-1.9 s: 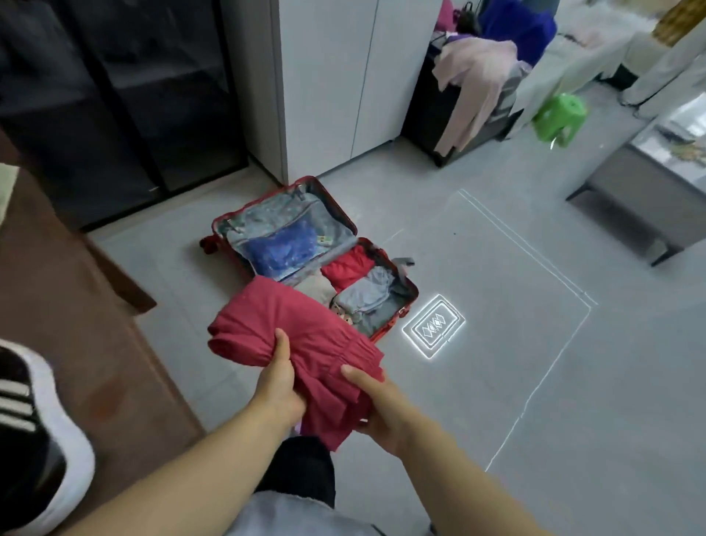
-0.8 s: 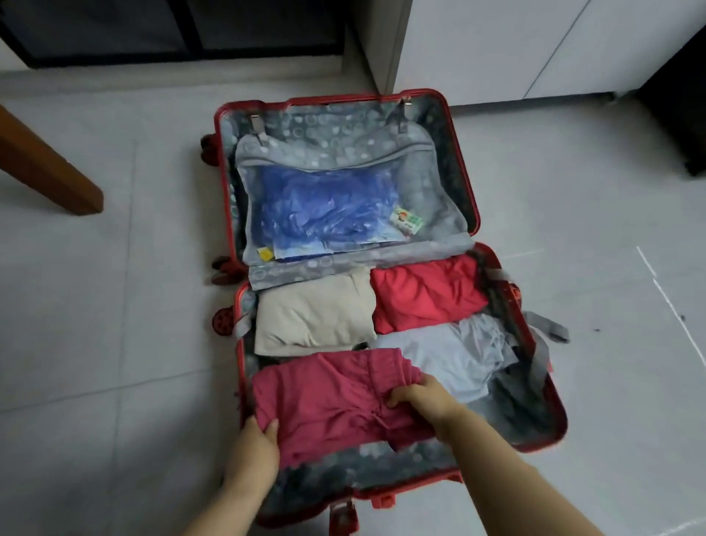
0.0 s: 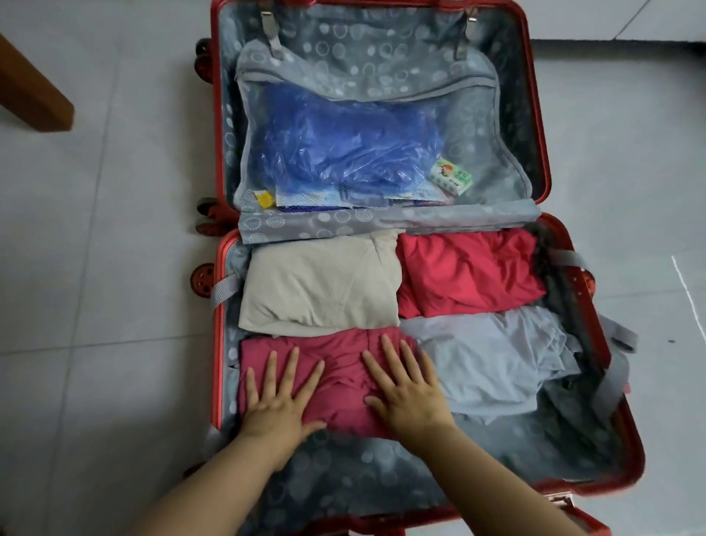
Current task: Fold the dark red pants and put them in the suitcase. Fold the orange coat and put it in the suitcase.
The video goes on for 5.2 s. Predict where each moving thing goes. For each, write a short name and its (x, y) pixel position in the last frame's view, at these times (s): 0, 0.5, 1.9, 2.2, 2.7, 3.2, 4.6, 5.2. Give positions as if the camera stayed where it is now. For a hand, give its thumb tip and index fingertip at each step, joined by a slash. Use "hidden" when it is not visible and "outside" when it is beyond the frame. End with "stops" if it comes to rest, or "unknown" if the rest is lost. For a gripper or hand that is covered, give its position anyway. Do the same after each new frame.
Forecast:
dark red pants: (334, 379) (301, 415) hidden hidden hidden hidden hidden hidden
left hand: (331, 437)/(319, 360) outside/(193, 445) unknown
right hand: (365, 387)/(371, 351) outside/(343, 474) unknown

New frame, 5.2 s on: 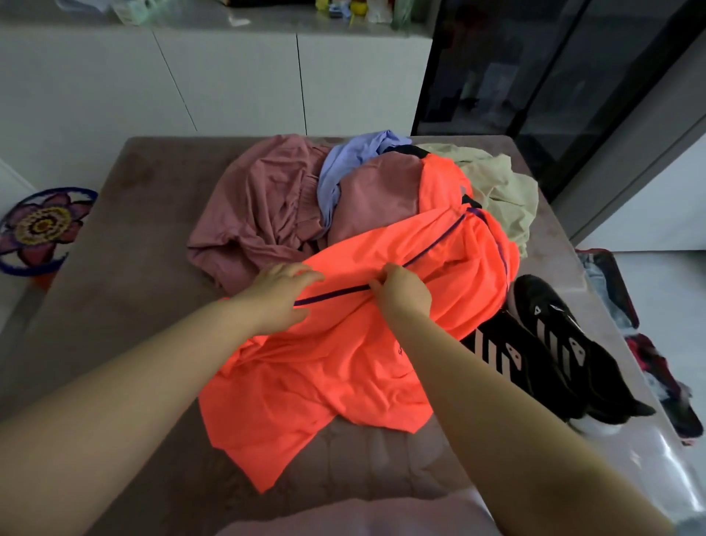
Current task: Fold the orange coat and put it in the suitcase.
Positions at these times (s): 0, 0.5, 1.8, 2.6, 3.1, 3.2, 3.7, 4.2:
orange hooded zip coat: (353, 326) (366, 324) (380, 350) (369, 360) (358, 299) (346, 303) (329, 330) (329, 323)
left hand: (309, 308)/(324, 267) (355, 294)/(364, 271) (380, 296)/(382, 270) (407, 247)/(414, 253) (277, 203)/(250, 209) (244, 193)/(225, 198) (242, 266)/(236, 262) (202, 236)/(170, 235)
right hand: (375, 279)/(385, 277) (389, 290)/(384, 287) (448, 298)/(452, 308) (441, 365)/(442, 342) (497, 205)/(484, 213) (456, 219)/(434, 222) (396, 340)/(388, 285) (456, 236)/(456, 240)

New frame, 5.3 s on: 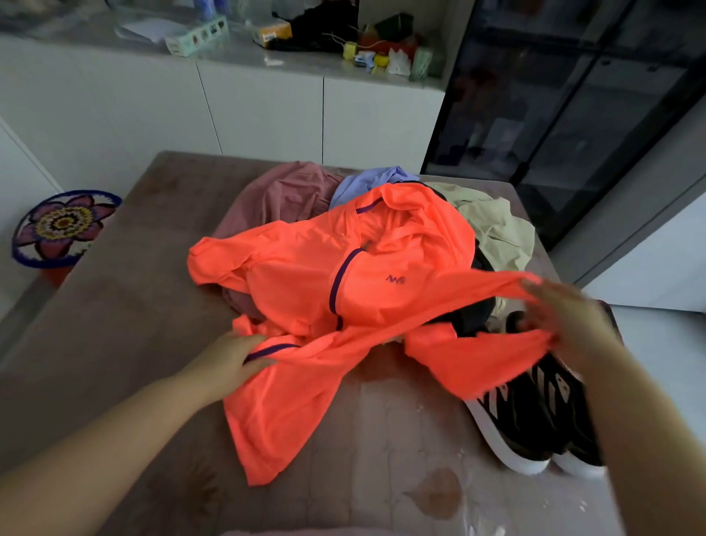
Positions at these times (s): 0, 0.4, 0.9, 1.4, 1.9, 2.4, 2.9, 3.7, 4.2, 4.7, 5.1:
orange hooded zip coat: (347, 304) (367, 320) (361, 317) (360, 319) (366, 326) (372, 342) (351, 367) (365, 364) (359, 358) (354, 354) (354, 345)
left hand: (284, 362)/(266, 353) (331, 333)/(318, 321) (251, 416)/(276, 345) (279, 396)/(307, 366) (269, 413)/(302, 386) (270, 404)/(276, 396) (151, 493)/(153, 494) (241, 445)/(232, 456) (294, 487)/(309, 438) (300, 490)/(291, 481) (298, 484)/(306, 426)
right hand: (523, 276)/(525, 284) (498, 309)/(502, 275) (337, 480)/(333, 430) (409, 432)/(400, 423) (406, 534)/(411, 478) (487, 496)/(479, 493) (510, 527)/(491, 506) (503, 503)/(508, 513) outside/(332, 492) outside/(307, 499) (332, 466)/(331, 467)

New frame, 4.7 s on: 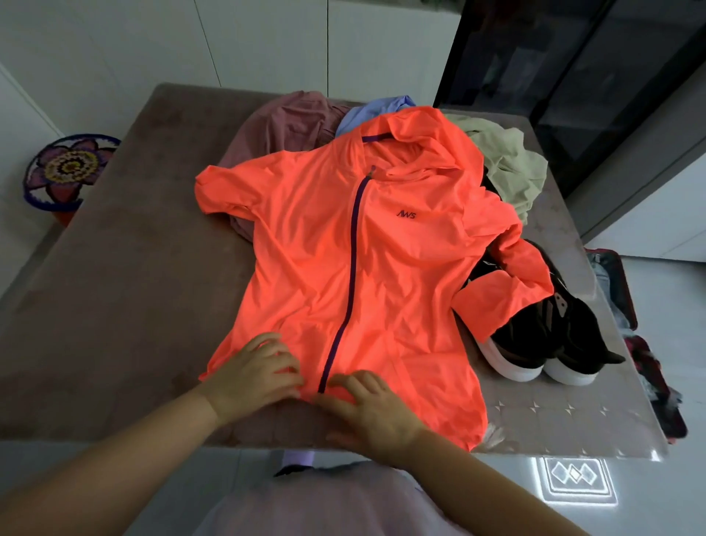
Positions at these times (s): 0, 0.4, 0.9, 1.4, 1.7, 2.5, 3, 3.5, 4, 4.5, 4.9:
orange hooded zip coat: (359, 271) (359, 264) (358, 275) (360, 276) (359, 278) (355, 261) (351, 262) (370, 283) (369, 282) (333, 259) (337, 266)
left hand: (309, 382)/(301, 380) (308, 382)/(314, 335) (253, 343)/(282, 334) (211, 390)/(251, 371) (220, 318)/(239, 302) (236, 181)/(227, 180) (212, 225)/(206, 217) (244, 245)/(260, 218) (246, 240)/(249, 234) outside/(5, 171) (3, 111)/outside
right hand: (326, 437)/(316, 394) (338, 367)/(338, 372) (339, 384)/(347, 362) (376, 379)/(376, 357) (356, 357)/(349, 327) (303, 237)/(308, 194) (271, 216)/(283, 204) (378, 244)/(363, 233) (360, 271)/(356, 255) (241, 158)/(246, 131) (311, 246)/(314, 217)

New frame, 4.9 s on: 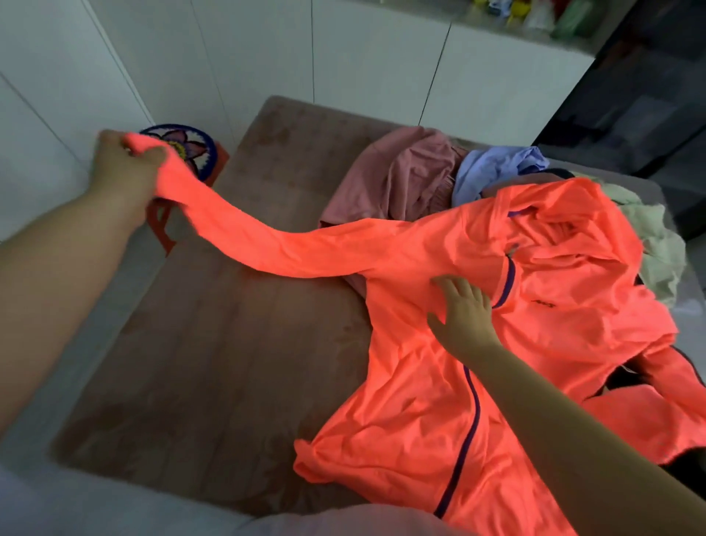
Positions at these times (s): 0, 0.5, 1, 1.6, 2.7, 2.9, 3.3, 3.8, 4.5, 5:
orange hooded zip coat: (474, 359) (484, 364) (480, 358) (479, 341) (530, 392) (551, 418) (565, 413) (537, 394) (501, 360) (481, 344)
left hand: (161, 141)/(148, 141) (422, 313)/(446, 277) (363, 268)/(376, 247) (394, 217)/(394, 192) (664, 380)/(702, 322) outside outside (542, 223)/(541, 261) (410, 203)/(411, 215) (382, 214)/(372, 216)
right hand: (429, 315)/(434, 281) (472, 312)/(480, 289) (629, 330)/(617, 344) (637, 314)/(632, 329) outside outside outside outside (660, 319)/(661, 322) (624, 318)/(624, 319)

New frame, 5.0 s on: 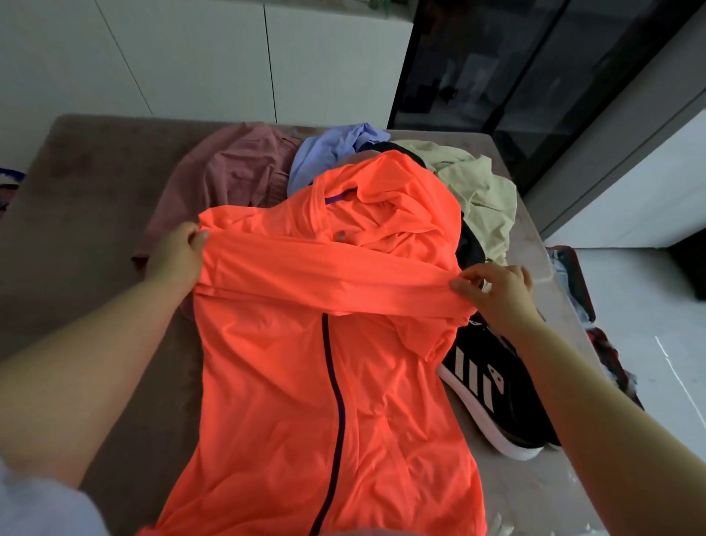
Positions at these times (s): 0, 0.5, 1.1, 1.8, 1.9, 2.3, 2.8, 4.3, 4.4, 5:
orange hooded zip coat: (336, 343) (334, 340) (334, 321) (339, 310) (336, 312) (337, 313) (337, 300) (336, 334) (339, 329) (336, 366)
left hand: (203, 233)/(196, 237) (286, 246)/(301, 227) (320, 163)/(314, 159) (318, 106)/(328, 89) (308, 133)/(321, 107) (342, 159)/(340, 162) (359, 135)/(364, 133) (330, 250)/(333, 225) (333, 216)/(330, 211) (311, 347)/(318, 338)
right hand: (453, 279)/(457, 279) (423, 213)/(445, 189) (420, 160)/(412, 153) (510, 64)/(496, 45) (450, 141)/(434, 119) (415, 185)/(426, 141) (387, 168)/(385, 102) (377, 257)/(381, 242) (389, 215)/(392, 208) (366, 394)/(365, 378)

